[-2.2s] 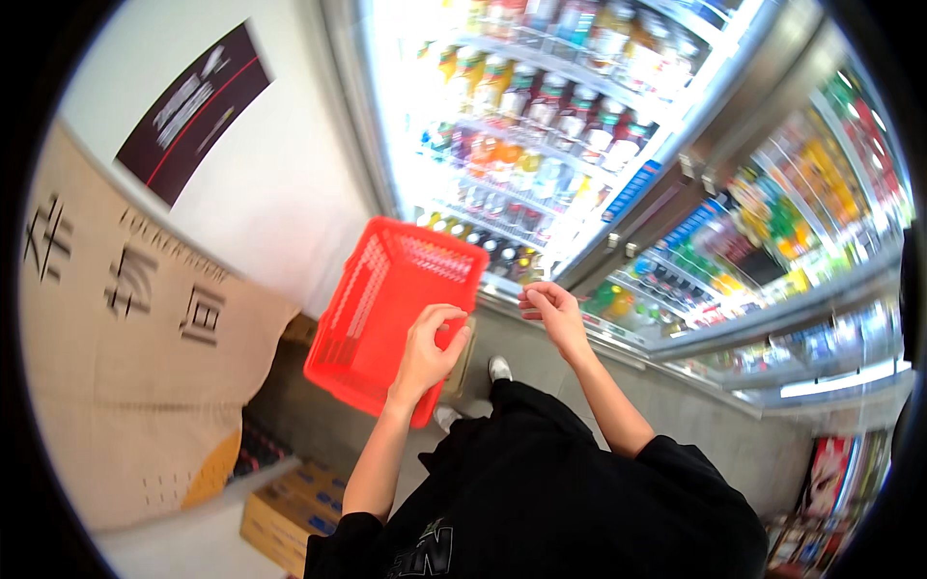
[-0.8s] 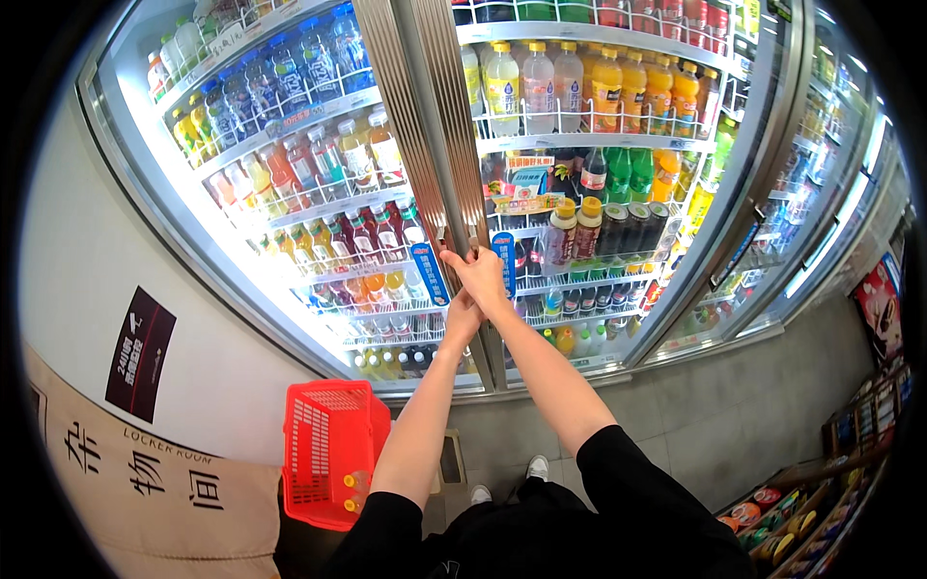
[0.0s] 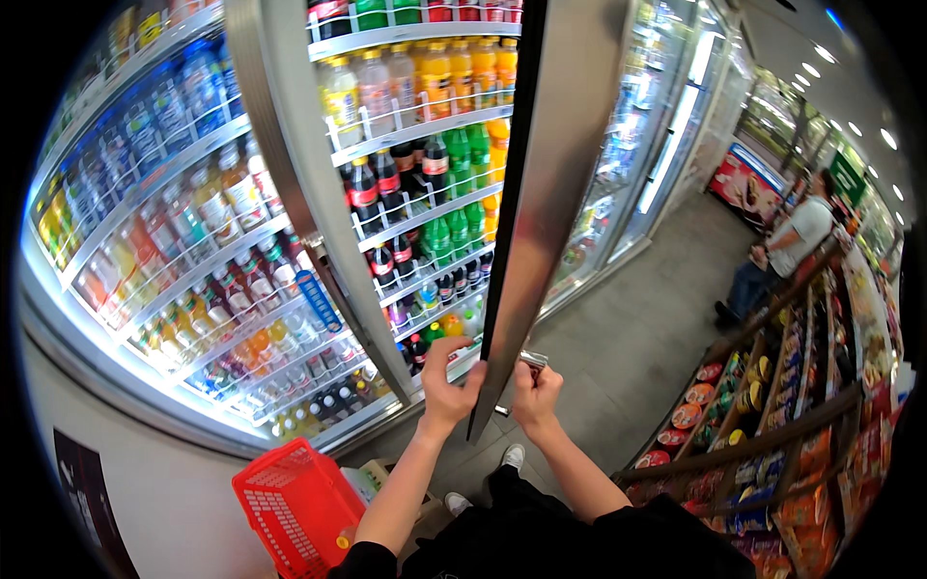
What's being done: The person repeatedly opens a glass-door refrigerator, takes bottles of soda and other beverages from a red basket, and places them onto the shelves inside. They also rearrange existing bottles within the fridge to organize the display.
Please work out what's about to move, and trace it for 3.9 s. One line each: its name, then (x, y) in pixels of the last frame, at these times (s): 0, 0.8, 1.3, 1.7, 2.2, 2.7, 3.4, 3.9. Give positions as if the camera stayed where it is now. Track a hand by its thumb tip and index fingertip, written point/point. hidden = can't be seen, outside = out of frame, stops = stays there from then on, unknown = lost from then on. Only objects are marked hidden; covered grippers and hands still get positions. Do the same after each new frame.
glass refrigerator door with drink rack: (543, 217) (688, 256) (693, 219) (700, 207) (692, 196) (681, 191) (590, 107) (590, 107)
left hand: (477, 359)/(468, 343) (626, 330)/(630, 313) (630, 276)/(630, 256) (640, 237)/(637, 210) (631, 228)/(637, 207) (619, 216)/(628, 207) (528, 143)/(526, 146) (361, 106)/(354, 110)
right hand: (513, 361)/(516, 369) (701, 390)/(688, 371) (757, 368)/(756, 363) (705, 289)/(730, 285) (699, 290)/(726, 291) (699, 293)/(725, 295) (541, 156)/(553, 138) (397, 134)/(396, 123)

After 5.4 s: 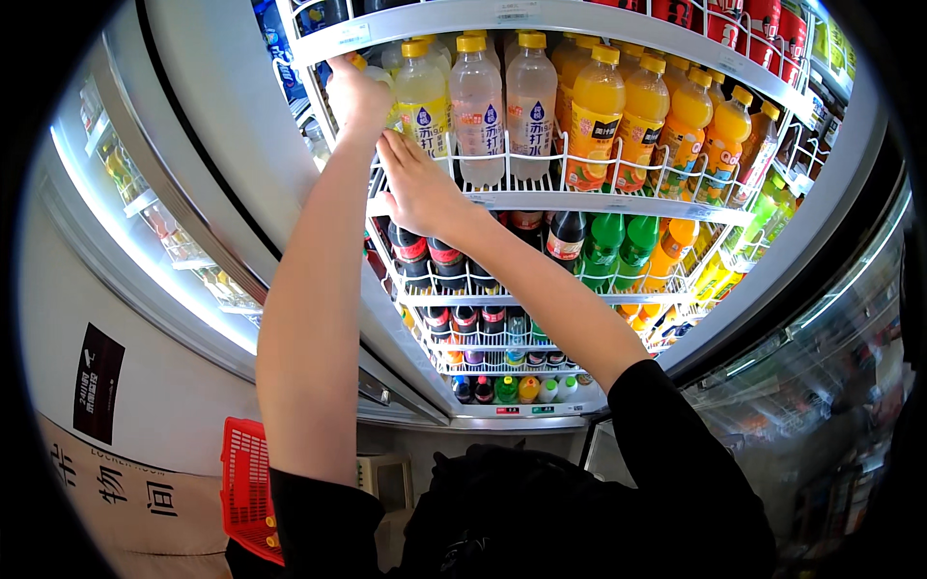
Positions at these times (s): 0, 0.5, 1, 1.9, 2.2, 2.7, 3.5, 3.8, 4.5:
glass refrigerator door with drink rack: (811, 391) (811, 391) (811, 391) (811, 391) (811, 391) (811, 391) outside outside outside
yellow-label soda water bottle: (371, 104) (367, 122) (364, 121) (652, 234) (690, 286) (675, 364) (645, 557) outside outside
left hand: (377, 80)/(349, 59) (372, 93)/(364, 75) (360, 82)/(352, 58) (589, 230)/(604, 225) (646, 265)/(670, 272) (654, 343)/(680, 371) (626, 558)/(648, 538) outside outside
right hand: (388, 189)/(384, 137) (386, 197)/(389, 136) (354, 211)/(377, 129) (609, 250)/(642, 222) (665, 292)/(703, 270) unknown

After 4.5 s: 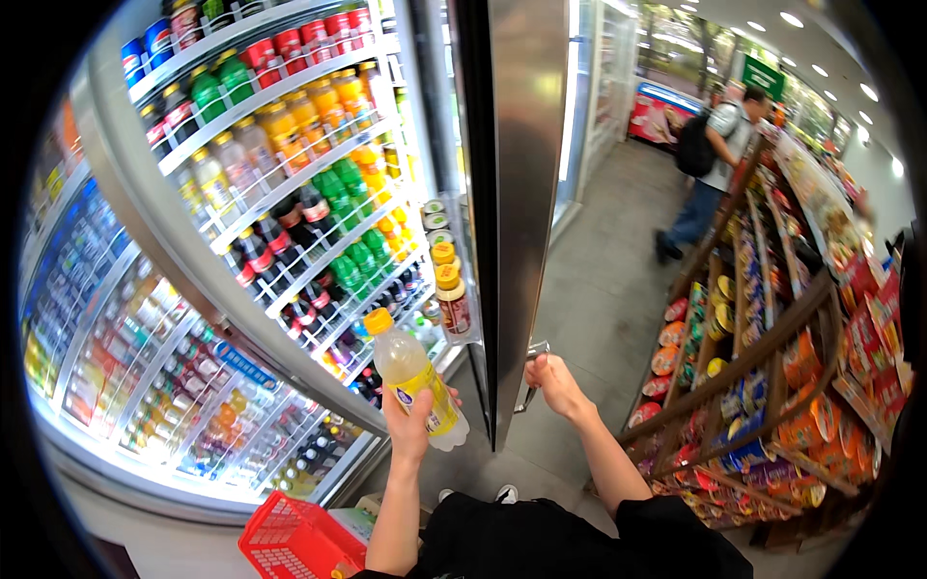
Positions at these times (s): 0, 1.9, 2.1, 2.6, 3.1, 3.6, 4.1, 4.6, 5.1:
glass refrigerator door with drink rack: (492, 232) (307, 256) stops
yellow-label soda water bottle: (416, 382) (233, 406) (244, 440) (252, 566) outside (304, 568) (343, 555) (317, 559) (313, 566)
left hand: (426, 389)/(416, 366) (288, 410)/(266, 415) (290, 437)/(265, 444) (267, 560)/(247, 557) (292, 576)/outside (327, 556)/(324, 564) (342, 546)/(338, 555) (334, 559)/(332, 559) (334, 548)/(323, 552)
right hand: (540, 355)/(543, 378) (303, 351)/(302, 350) (310, 463)/(289, 449) (330, 547)/(301, 541) (326, 552)/(304, 557) (353, 547)/(355, 546) (357, 566)/(364, 558) (344, 560)/(356, 556) (295, 537)/(308, 538)

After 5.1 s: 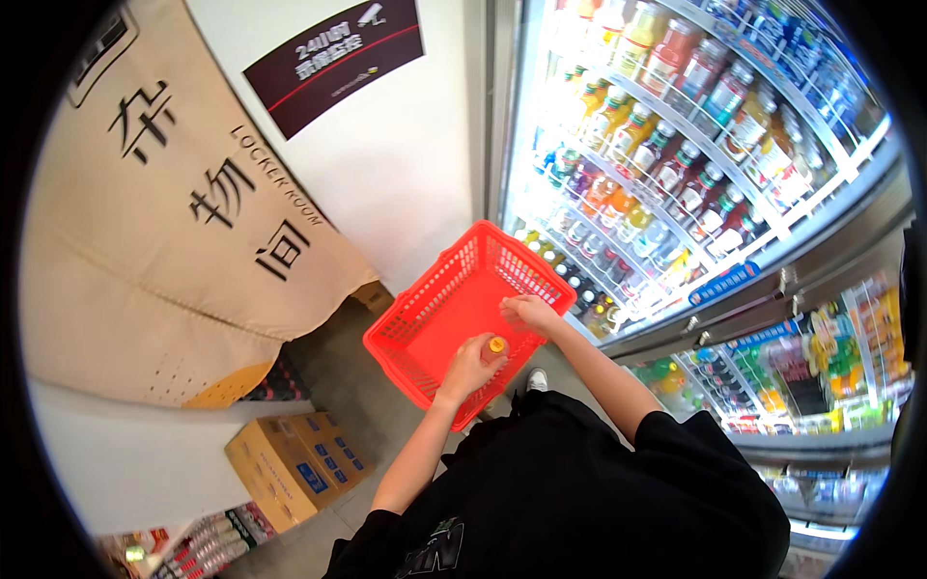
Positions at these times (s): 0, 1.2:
yellow-label soda water bottle: (492, 353) (588, 377)
left hand: (504, 357)/(493, 337) (713, 341)/(715, 317)
right hand: (503, 297)/(499, 307) (762, 310)/(774, 309)

